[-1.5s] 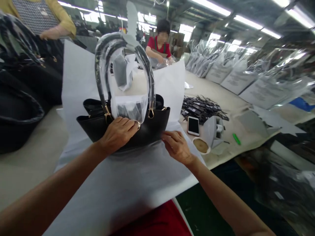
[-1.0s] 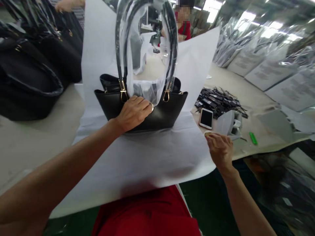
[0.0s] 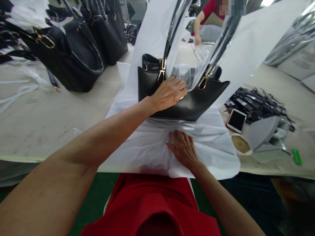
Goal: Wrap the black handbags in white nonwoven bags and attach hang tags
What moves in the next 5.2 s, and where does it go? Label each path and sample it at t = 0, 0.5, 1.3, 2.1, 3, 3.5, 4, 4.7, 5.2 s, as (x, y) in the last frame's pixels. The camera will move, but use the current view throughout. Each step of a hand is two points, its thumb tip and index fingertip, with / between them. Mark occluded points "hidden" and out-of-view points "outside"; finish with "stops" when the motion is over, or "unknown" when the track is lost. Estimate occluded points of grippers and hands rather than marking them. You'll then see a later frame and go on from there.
black handbag with plastic-wrapped handles: (180, 98) (179, 100) (180, 97) (181, 83) stops
white nonwoven wrapping sheet: (170, 134) (172, 139) (177, 134) (181, 82) (183, 81) (189, 79) (185, 84) (188, 95) (196, 94)
left hand: (184, 91)/(180, 95) (183, 91)/(181, 95) (182, 90)/(180, 95) (205, 55)/(200, 64) (183, 88)/(188, 79) (181, 87)/(192, 80) (178, 95)/(179, 93) (174, 99)/(187, 92) (175, 100)/(199, 90)
right hand: (168, 144)/(170, 134) (169, 144)/(166, 143) (182, 145)/(173, 144) (201, 53)/(197, 62) (199, 65)/(191, 63) (186, 85)/(179, 85) (187, 101)/(176, 94) (303, 137)/(305, 137) (298, 140)/(291, 141)

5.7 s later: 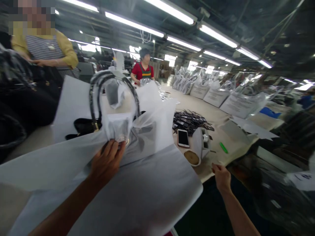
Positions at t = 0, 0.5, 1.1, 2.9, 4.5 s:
white nonwoven wrapping sheet: (118, 147) (133, 142) (134, 142) (124, 145) (116, 148)
left hand: (118, 151)/(125, 143) (120, 153)/(124, 143) (115, 151)/(121, 138) (119, 155)/(122, 144) (119, 177)/(125, 172)

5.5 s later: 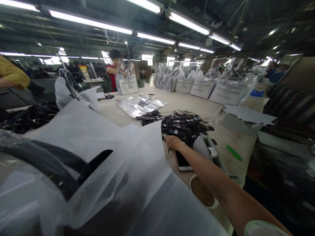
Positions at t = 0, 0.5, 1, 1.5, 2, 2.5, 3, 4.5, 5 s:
black hang tag with gold lettering: hidden (178, 132) (183, 206) outside outside outside outside hidden hidden
right hand: (165, 144)/(165, 139) (176, 126)/(177, 123) (198, 188)/(189, 181) outside outside outside outside unknown

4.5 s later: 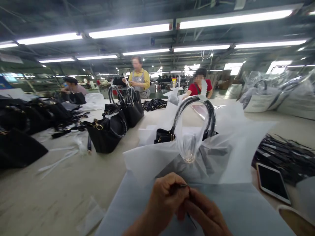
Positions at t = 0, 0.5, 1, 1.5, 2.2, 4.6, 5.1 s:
black hang tag with gold lettering: (184, 190) (201, 166) (197, 161) (191, 161) (198, 171) hidden hidden
left hand: (190, 188)/(186, 193) (167, 134)/(173, 133) (173, 132)/(178, 129) (171, 132)/(173, 133) (174, 147)/(170, 148) unknown
right hand: (187, 200)/(176, 203) (189, 140)/(187, 146) (179, 131)/(178, 135) (177, 134)/(174, 137) (185, 149)/(181, 144) unknown

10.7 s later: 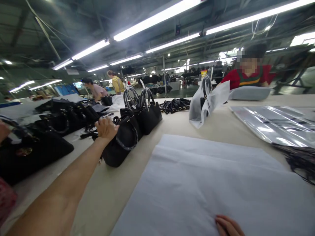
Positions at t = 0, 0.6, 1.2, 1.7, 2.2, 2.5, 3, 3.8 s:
black handbag with gold clasp: (120, 143) (108, 146) outside hidden hidden hidden hidden hidden
left hand: (124, 124)/(120, 122) (127, 133)/(126, 133) (8, 56)/outside unknown

